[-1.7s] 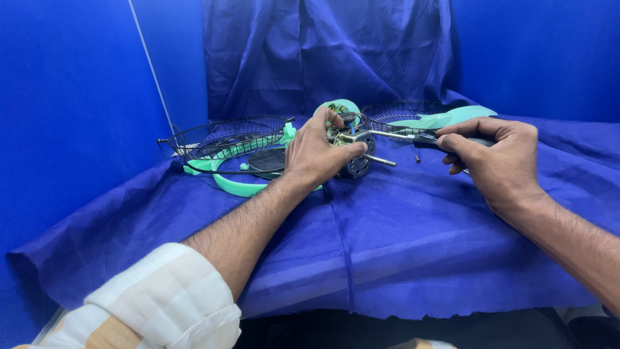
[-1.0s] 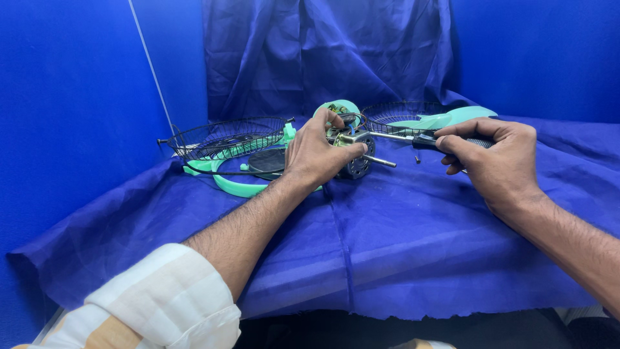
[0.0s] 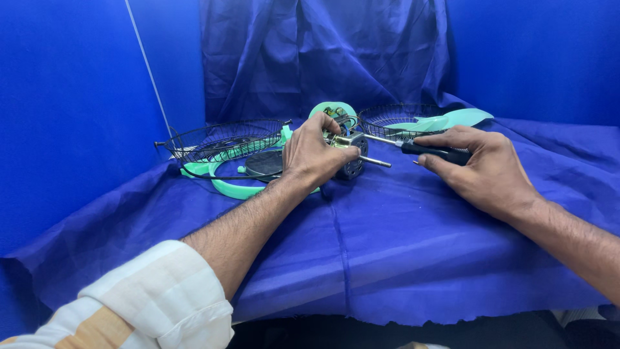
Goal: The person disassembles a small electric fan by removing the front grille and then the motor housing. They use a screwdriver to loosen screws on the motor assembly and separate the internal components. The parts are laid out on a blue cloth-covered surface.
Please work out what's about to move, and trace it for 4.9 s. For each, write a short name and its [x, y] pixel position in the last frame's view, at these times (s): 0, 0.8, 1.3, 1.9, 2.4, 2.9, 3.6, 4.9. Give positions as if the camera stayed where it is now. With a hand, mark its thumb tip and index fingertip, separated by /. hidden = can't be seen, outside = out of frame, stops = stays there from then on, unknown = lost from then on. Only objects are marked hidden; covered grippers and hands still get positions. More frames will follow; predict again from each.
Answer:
left hand: [352, 155]/[336, 133] [352, 153]/[324, 122] [356, 153]/[350, 105] [357, 153]/[323, 98] [356, 154]/[322, 103] stops
right hand: [423, 160]/[417, 143] [418, 157]/[423, 146] [424, 153]/[425, 148] [426, 145]/[431, 155] [420, 152]/[423, 147] [418, 162]/[426, 148] [421, 164]/[420, 145] [429, 145]/[424, 163]

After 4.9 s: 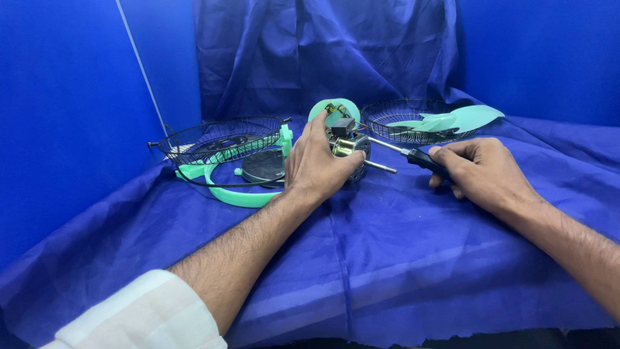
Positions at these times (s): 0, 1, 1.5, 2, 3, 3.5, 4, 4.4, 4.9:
right hand: [432, 150]/[426, 168] [430, 152]/[426, 168] [424, 150]/[426, 171] [426, 152]/[426, 166] [424, 156]/[426, 157] [426, 162]/[426, 154] [428, 160]/[427, 162] [431, 155]/[427, 166] [430, 153]/[427, 166]

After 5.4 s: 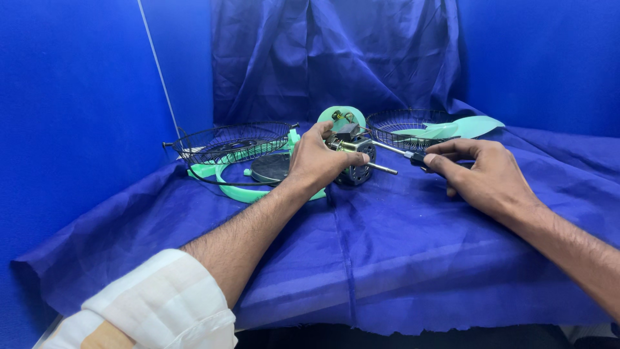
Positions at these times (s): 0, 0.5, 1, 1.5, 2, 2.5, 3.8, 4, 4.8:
right hand: [430, 159]/[430, 155] [429, 166]/[429, 155] [430, 162]/[427, 156] [435, 159]/[427, 160] [433, 156]/[429, 165] [430, 155]/[428, 163] [423, 164]/[425, 156] [430, 156]/[429, 170] [430, 171]/[426, 156]

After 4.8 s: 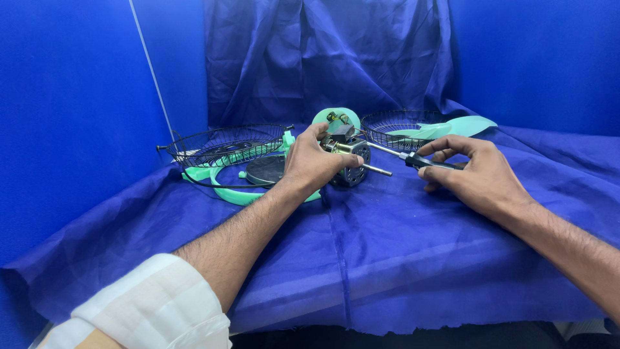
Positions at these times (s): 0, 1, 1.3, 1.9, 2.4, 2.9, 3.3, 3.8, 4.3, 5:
left hand: [358, 165]/[322, 124] [353, 164]/[348, 132] [354, 166]/[347, 134] [361, 158]/[336, 129] [360, 158]/[333, 118] [353, 161]/[347, 136] [352, 164]/[347, 143] stops
right hand: [425, 170]/[420, 156] [433, 160]/[428, 154] [433, 159]/[427, 154] [433, 158]/[427, 154] [429, 159]/[424, 151] [428, 160]/[424, 150] [429, 162]/[424, 153] [429, 165]/[424, 154] [430, 163]/[426, 154] [425, 164]/[422, 156]

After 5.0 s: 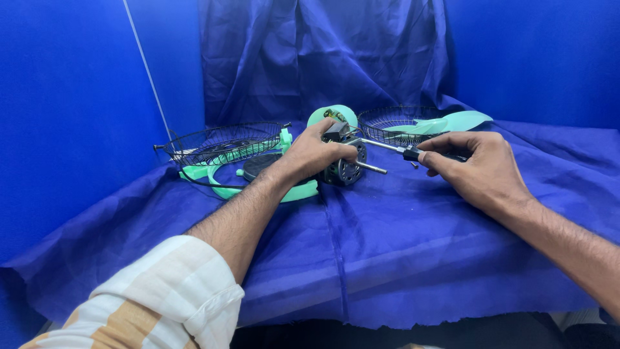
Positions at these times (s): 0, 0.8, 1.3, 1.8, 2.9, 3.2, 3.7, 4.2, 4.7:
left hand: [351, 159]/[345, 137] [352, 161]/[343, 133] [354, 157]/[338, 123] [354, 156]/[338, 123] [354, 155]/[341, 126] [354, 156]/[340, 126] [353, 156]/[342, 128] [354, 156]/[340, 125] [354, 156]/[337, 123]
right hand: [423, 157]/[420, 149] [425, 152]/[427, 157] [423, 154]/[428, 164] [420, 158]/[423, 155] [418, 161]/[421, 153] [424, 151]/[427, 168] [420, 152]/[423, 158] [416, 154]/[423, 151] [416, 156]/[421, 151]

